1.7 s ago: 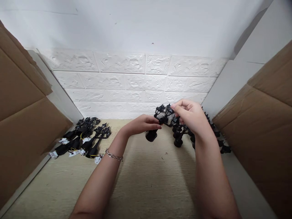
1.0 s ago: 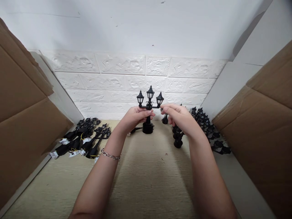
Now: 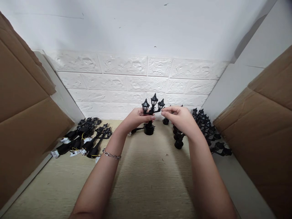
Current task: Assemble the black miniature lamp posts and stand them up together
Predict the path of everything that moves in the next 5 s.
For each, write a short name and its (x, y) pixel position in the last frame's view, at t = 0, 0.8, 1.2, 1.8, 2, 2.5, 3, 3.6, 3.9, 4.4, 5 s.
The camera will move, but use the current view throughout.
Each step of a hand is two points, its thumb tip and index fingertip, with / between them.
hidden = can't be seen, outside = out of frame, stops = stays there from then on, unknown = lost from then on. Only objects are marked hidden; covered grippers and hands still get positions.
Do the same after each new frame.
right hand: (162, 112)/(162, 114) (162, 112)/(161, 116) (161, 113)/(160, 117) (161, 114)/(159, 116) (160, 114)/(159, 117) (160, 113)/(159, 115) (161, 113)/(159, 116) (161, 114)/(159, 116) (160, 113)/(159, 114) (158, 115)/(156, 119) (159, 115)/(159, 121)

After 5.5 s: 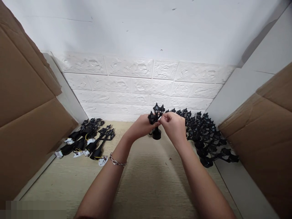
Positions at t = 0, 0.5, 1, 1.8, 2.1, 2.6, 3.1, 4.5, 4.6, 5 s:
left hand: (160, 123)/(160, 125) (162, 123)/(165, 117) (159, 124)/(163, 117) (164, 126)/(166, 119) (164, 126)/(167, 118) (164, 126)/(165, 119) (164, 126)/(167, 118) (166, 127)/(164, 127) stops
right hand: (164, 118)/(165, 124) (166, 117)/(164, 122) (165, 119)/(164, 125) (167, 118)/(166, 121) (168, 118)/(168, 121) (174, 116)/(174, 121) (169, 119)/(165, 122) (169, 121)/(170, 125) stops

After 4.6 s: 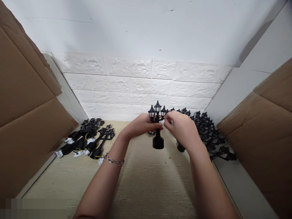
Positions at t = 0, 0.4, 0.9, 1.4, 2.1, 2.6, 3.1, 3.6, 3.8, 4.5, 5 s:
black three-lantern miniature lamp post: (158, 125) (157, 125) (157, 124) (158, 123) (156, 122) (157, 123) (157, 123) (157, 123) (158, 124) (156, 124) (150, 121)
left hand: (164, 126)/(163, 126) (163, 126)/(162, 127) (163, 125)/(162, 125) (166, 124)/(165, 124) (162, 123)/(161, 123) (163, 123)/(163, 121) (164, 125)/(163, 122) (163, 123)/(162, 122) (164, 124)/(162, 124) (162, 123)/(162, 121) (157, 116)/(158, 113)
right hand: (168, 121)/(169, 124) (168, 120)/(169, 124) (166, 119)/(165, 122) stops

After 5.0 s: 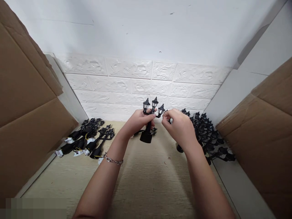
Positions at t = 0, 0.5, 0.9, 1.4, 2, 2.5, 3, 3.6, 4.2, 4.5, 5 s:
left hand: (157, 116)/(158, 113) (154, 114)/(157, 111) (155, 115)/(158, 112) (156, 117)/(158, 115) (157, 118)/(152, 126) (157, 115)/(152, 121) (157, 115)/(157, 120) (156, 113)/(156, 118) (158, 113)/(157, 120) (158, 113)/(158, 118) (159, 113)/(158, 116)

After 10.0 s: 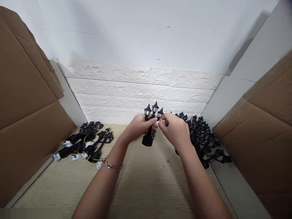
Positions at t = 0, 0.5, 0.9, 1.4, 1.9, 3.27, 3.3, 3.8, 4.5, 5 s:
black three-lantern miniature lamp post: (151, 125) (156, 122) (167, 121) (166, 124) (165, 124) (166, 124) (166, 124) (166, 124) hidden hidden
black miniature lamp post with wired white base: (143, 134) (143, 134) (142, 133) (142, 134) (142, 133) (142, 133) (142, 133) (142, 134) (147, 110) (144, 110)
left hand: (158, 120)/(157, 124) (158, 126)/(157, 129) (145, 131)/(142, 127) (144, 137)/(140, 135) (143, 136)/(140, 137) (144, 135)/(140, 137) (144, 136)/(140, 137) (144, 139)/(141, 137) (148, 118)/(149, 113) (148, 108)/(149, 105)
right hand: (164, 121)/(164, 124) (162, 116)/(160, 118) (173, 114)/(171, 116) (170, 119)/(169, 120) (172, 121)/(170, 123) (169, 123)/(171, 115) (169, 123)/(171, 115) (167, 119)/(165, 116) (164, 114)/(159, 113) (152, 123)/(153, 109)

